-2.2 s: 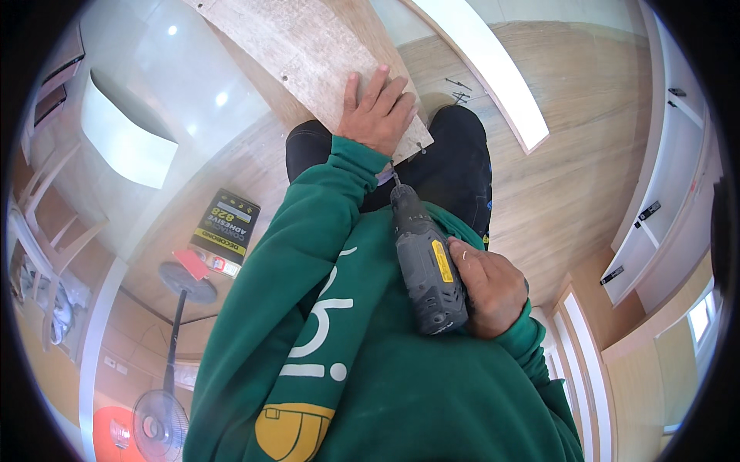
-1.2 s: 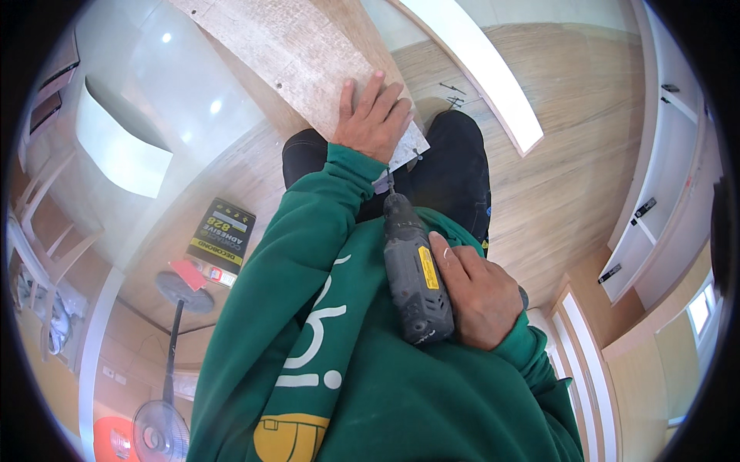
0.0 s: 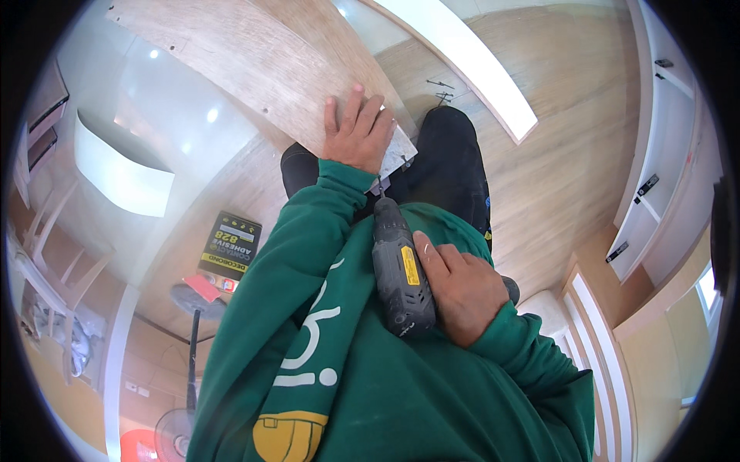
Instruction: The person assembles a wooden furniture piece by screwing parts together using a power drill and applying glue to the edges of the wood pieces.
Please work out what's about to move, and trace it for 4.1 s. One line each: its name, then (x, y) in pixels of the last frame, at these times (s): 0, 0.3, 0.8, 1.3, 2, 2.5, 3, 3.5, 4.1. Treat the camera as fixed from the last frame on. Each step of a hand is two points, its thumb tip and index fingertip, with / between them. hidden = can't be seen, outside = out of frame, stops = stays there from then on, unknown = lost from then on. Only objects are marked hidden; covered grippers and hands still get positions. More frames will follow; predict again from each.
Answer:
grey cordless power drill: (400, 269) (397, 268) (398, 265) (392, 263) (391, 262) (387, 259) (388, 255) (386, 254) (386, 249)
right hand: (439, 282)/(426, 235) (436, 280)/(422, 232) (435, 277)/(420, 230) (430, 278)/(417, 230) (427, 276)/(417, 229) (424, 275)/(415, 228) (423, 271)/(416, 226) (421, 265)/(413, 223) (420, 260)/(413, 219)

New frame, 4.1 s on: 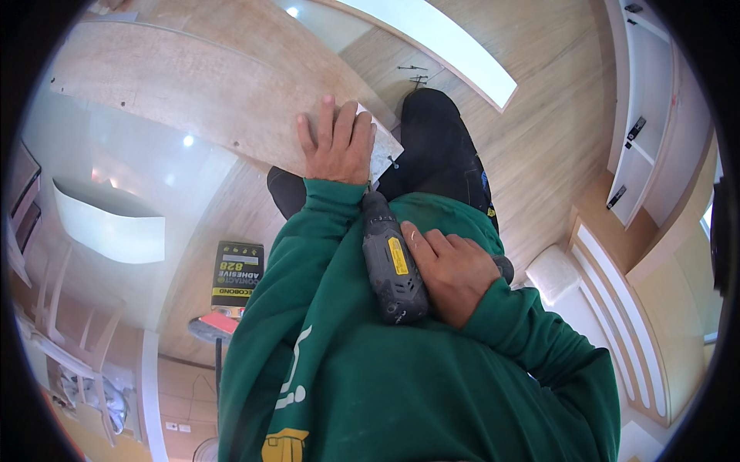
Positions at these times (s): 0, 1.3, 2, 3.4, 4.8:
grey cordless power drill: (392, 260) (456, 260) (452, 253) (431, 245) (542, 197)
left hand: (368, 130)/(363, 120) (360, 131)/(356, 118) (362, 134)/(358, 120) (360, 134)/(356, 123) (359, 131)/(346, 104)
right hand: (428, 264)/(414, 225) (484, 265)/(476, 222) (480, 259)/(470, 215) (465, 248)/(449, 202) (511, 211)/(523, 167)

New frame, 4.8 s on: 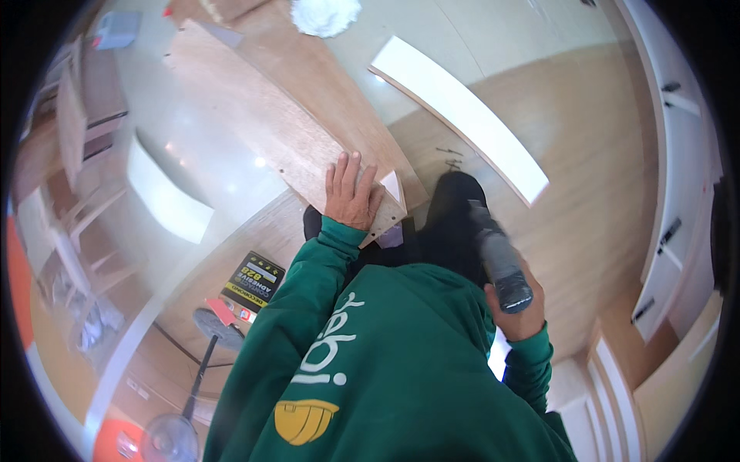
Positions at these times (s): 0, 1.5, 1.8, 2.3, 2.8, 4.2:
U-shaped plywood assembly with white lining: (275, 125) (257, 121) (246, 156) (283, 237) (292, 272) (309, 305)
left hand: (379, 190)/(371, 165) (310, 146)/(250, 157) (240, 177)/(250, 174) (277, 267)/(300, 220) (257, 289)/(276, 240) (301, 314)/(303, 261)
right hand: (492, 286)/(509, 245) (502, 235)/(512, 224) (498, 224)/(506, 209) (423, 313)/(417, 250) (436, 308)/(420, 281) (490, 313)/(459, 303)

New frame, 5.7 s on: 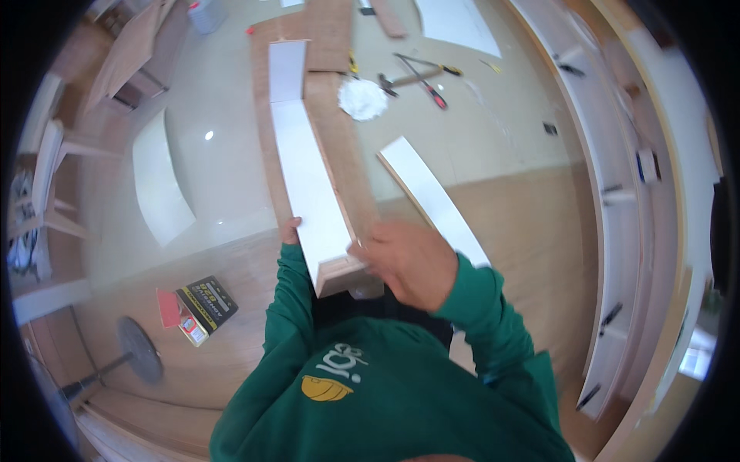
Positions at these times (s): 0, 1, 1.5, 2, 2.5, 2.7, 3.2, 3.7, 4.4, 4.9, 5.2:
U-shaped plywood assembly with white lining: (308, 173) (308, 167) (304, 151) (298, 139) (304, 148) (302, 152) (296, 143) (294, 149) (301, 153) (301, 153) (296, 158)
left hand: (300, 218)/(321, 206) (307, 242)/(298, 223) (315, 227)/(309, 212) (312, 226)/(305, 210) (321, 231)/(315, 220) (319, 234)/(314, 223) (323, 228)/(318, 219) (324, 235)/(318, 218) (290, 285)/(281, 277) (248, 330)/(243, 335) (275, 304)/(265, 297)
right hand: (380, 267)/(356, 248) (372, 235)/(371, 208) (447, 345)/(451, 334) (422, 353)/(428, 342) (406, 329)/(409, 315) (404, 384)/(401, 370) (466, 458)/(458, 455) (467, 457)/(456, 451) (420, 406)/(407, 393) (289, 272)/(277, 256) (349, 229)/(342, 214)

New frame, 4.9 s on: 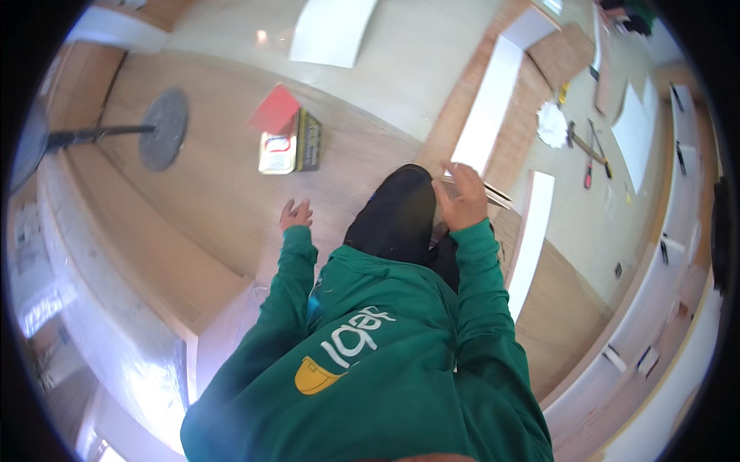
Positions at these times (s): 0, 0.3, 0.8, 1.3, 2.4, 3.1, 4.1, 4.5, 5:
U-shaped plywood assembly with white lining: (490, 106) (483, 108) (475, 87) (460, 93) (499, 133) (490, 235) (489, 213) stops
contact adhesive tin can: (290, 143) (290, 143) (290, 143) (290, 143) (290, 143) (290, 143) (290, 143) (289, 154) (308, 95)
red glue spreader card: (274, 110) (274, 110) (274, 110) (274, 110) (274, 110) (274, 110) (274, 110) (266, 117) (436, 121)
left hand: (307, 200)/(290, 201) (365, 199)/(354, 185) (324, 192)/(300, 177) (404, 167)/(386, 163) (407, 56)/(405, 42) (503, 137)/(509, 122) (308, 190)/(259, 191) (315, 160)/(277, 157) (306, 127)/(282, 94)
right hand: (437, 189)/(445, 168) (488, 199)/(492, 183) (457, 170)/(464, 157) (485, 85)/(491, 77) (555, 287)/(555, 295) (436, 354)/(435, 358) (349, 111)/(349, 99) (278, 126)/(267, 119) (452, 124)/(445, 117)

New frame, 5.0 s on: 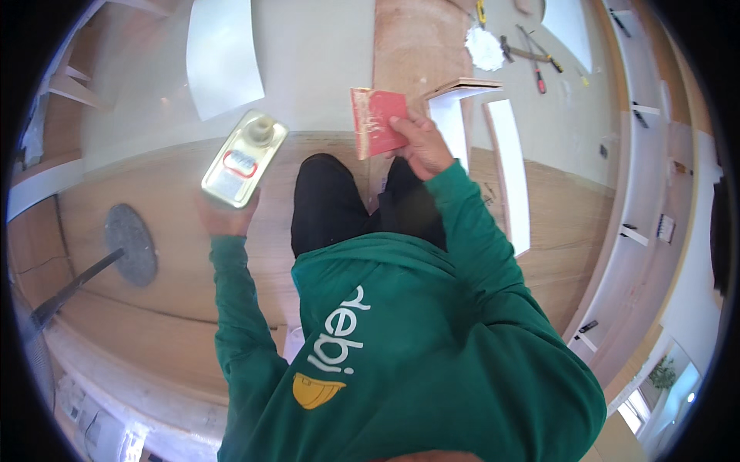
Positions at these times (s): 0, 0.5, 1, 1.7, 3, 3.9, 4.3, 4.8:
U-shaped plywood assembly with white lining: (452, 127) (452, 127) (452, 127) (452, 127) (452, 127) (452, 127) (452, 127) (461, 165)
contact adhesive tin can: (243, 162) (333, 122) (362, 137) (385, 136) (359, 140) (325, 79) stops
red glue spreader card: (378, 122) (395, 135) (388, 153) (388, 155) (390, 156) (509, 101) (496, 85) (489, 84)
left hand: (257, 187)/(218, 169) (299, 159)/(286, 100) (320, 166)/(320, 105) (340, 160)/(347, 101) (325, 166)/(325, 108) (330, 109)/(293, 86) (391, 132)/(379, 132) (453, 89)/(456, 102)
right hand: (395, 119)/(384, 113) (409, 133)/(397, 127) (400, 150)/(386, 141) (400, 155)/(391, 150) (405, 153)/(391, 143) (518, 116)/(512, 104) (516, 95)/(507, 85) (509, 89)/(502, 82)

